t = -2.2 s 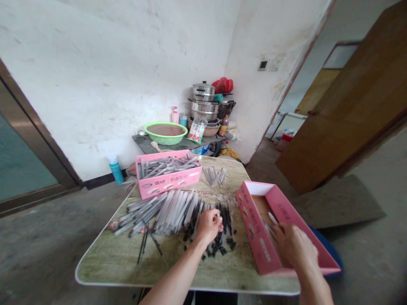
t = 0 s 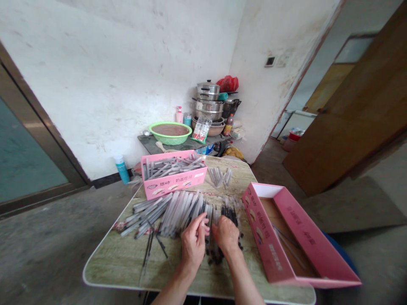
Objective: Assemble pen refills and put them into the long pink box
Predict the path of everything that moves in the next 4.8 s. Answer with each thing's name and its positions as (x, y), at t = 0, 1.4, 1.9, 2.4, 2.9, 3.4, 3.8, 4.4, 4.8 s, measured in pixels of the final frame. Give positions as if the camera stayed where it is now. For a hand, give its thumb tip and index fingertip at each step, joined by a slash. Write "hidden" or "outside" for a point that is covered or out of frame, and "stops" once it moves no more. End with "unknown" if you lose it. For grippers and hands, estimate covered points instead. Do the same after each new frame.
translucent pen barrel: (215, 217) (218, 260) (213, 241) (217, 236) (213, 238) (257, 218) hidden hidden hidden
left hand: (203, 224)/(206, 214) (213, 223)/(213, 228) (212, 221)/(213, 227) (216, 221)/(214, 228) (208, 211)/(206, 216) (219, 209)/(219, 212) (225, 201)/(226, 203) (211, 212)/(214, 204) (201, 222)/(204, 213)
right hand: (217, 224)/(219, 226) (218, 238)/(206, 250) (214, 241)/(208, 252) (218, 244)/(214, 251) (215, 247)/(212, 254) (257, 224)/(258, 219) (276, 224)/(274, 230) (239, 221)/(239, 221) (228, 221)/(227, 219)

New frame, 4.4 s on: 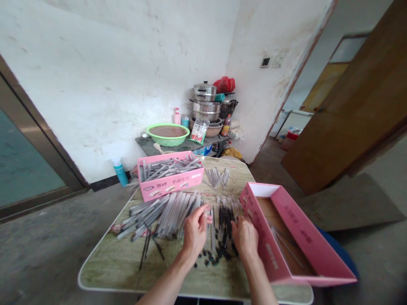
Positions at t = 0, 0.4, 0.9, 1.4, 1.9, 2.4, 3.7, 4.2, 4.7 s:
translucent pen barrel: hidden hidden (211, 217) (217, 252) (214, 250) (226, 236) hidden hidden hidden
left hand: (207, 213)/(211, 204) (197, 223)/(201, 214) (197, 226)/(201, 217) (205, 218)/(211, 215) (211, 228)/(215, 233) (202, 206)/(204, 205) (196, 219)/(200, 210) (195, 219)/(200, 210) (199, 205)/(206, 194)
right hand: (236, 221)/(236, 221) (226, 221)/(225, 219) (211, 223)/(212, 227) (216, 237)/(213, 243) (216, 244)/(209, 258) (228, 246)/(224, 242) (227, 205)/(228, 203) (212, 229)/(214, 229) (214, 221)/(213, 225)

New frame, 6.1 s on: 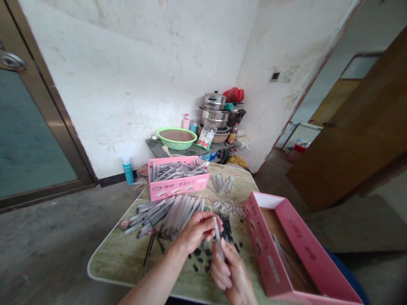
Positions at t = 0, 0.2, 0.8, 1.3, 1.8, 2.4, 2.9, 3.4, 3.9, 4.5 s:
translucent pen barrel: (219, 239) (217, 233) (219, 246) (286, 228) hidden hidden hidden hidden hidden hidden
translucent pen barrel: hidden hidden hidden hidden hidden (212, 221) (219, 226) (216, 248) (213, 241) (213, 251)
left hand: (217, 219)/(221, 223) (217, 218)/(219, 221) (220, 221)/(218, 227) (215, 199)/(214, 199) (215, 202)/(217, 200) (202, 214)/(204, 205) (204, 215)/(206, 206) (211, 214)/(215, 215) (211, 222)/(214, 225) (211, 222)/(212, 226)
right hand: (222, 240)/(216, 253) (220, 241)/(216, 254) (223, 240)/(214, 253) (283, 238)/(283, 239) (272, 234)/(270, 232) (211, 235)/(211, 236) (222, 234)/(220, 245) (222, 242)/(215, 253) (219, 245)/(211, 257) (217, 244)/(204, 254)

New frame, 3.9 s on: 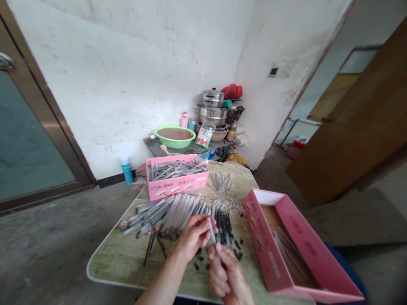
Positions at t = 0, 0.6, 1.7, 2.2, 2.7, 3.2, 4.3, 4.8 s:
translucent pen barrel: (214, 240) (213, 249) (220, 233) (280, 226) hidden hidden hidden hidden
translucent pen barrel: hidden hidden hidden hidden hidden (213, 216) (221, 256) (214, 240)
left hand: (211, 221)/(215, 224) (211, 221)/(212, 224) (215, 214)/(218, 218) (219, 202)/(220, 205) (211, 202)/(213, 196) (204, 224)/(208, 215) (213, 224)/(219, 226) (196, 206)/(200, 209)
right hand: (220, 244)/(211, 256) (217, 242)/(205, 253) (220, 241)/(217, 250) (277, 235)/(277, 236) (280, 233)/(279, 234) (215, 225)/(215, 228) (223, 241)/(213, 252) (216, 251)/(213, 255)

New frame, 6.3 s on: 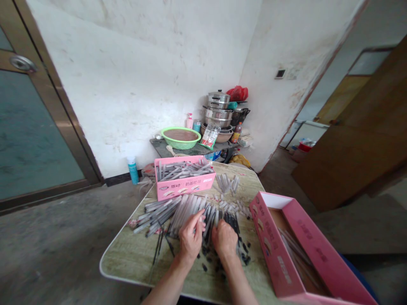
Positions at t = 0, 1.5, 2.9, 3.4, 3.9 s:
translucent pen barrel: (216, 219) (282, 230) hidden hidden hidden
translucent pen barrel: hidden hidden (222, 216) (227, 243) (272, 232)
left hand: (201, 220)/(204, 211) (217, 198)/(218, 199) (206, 214)/(207, 207) (225, 222)/(231, 226) (216, 197)/(218, 199)
right hand: (217, 227)/(217, 228) (278, 240)/(275, 238) (223, 224)/(221, 231) (232, 238)/(222, 248) (270, 243)/(268, 241)

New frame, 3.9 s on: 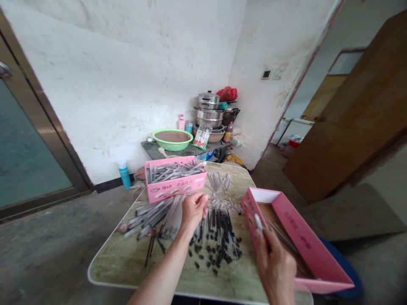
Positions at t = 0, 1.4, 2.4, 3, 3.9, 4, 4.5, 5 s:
translucent pen barrel: hidden (207, 237) (216, 242) (271, 215) hidden hidden hidden hidden
translucent pen barrel: hidden hidden hidden hidden hidden hidden (213, 210) (213, 243)
left hand: (206, 195)/(208, 197) (200, 210)/(205, 208) (212, 213)/(216, 217) (214, 196)/(214, 201) (182, 210)/(183, 202) (181, 210)/(183, 202) (192, 210)/(192, 203) (209, 216)/(215, 222)
right hand: (257, 235)/(256, 234) (208, 233)/(207, 239) (219, 229)/(207, 241) (271, 224)/(271, 229) (197, 218)/(201, 218) (200, 221)/(203, 220) (216, 219)/(213, 226) (217, 233)/(206, 246)

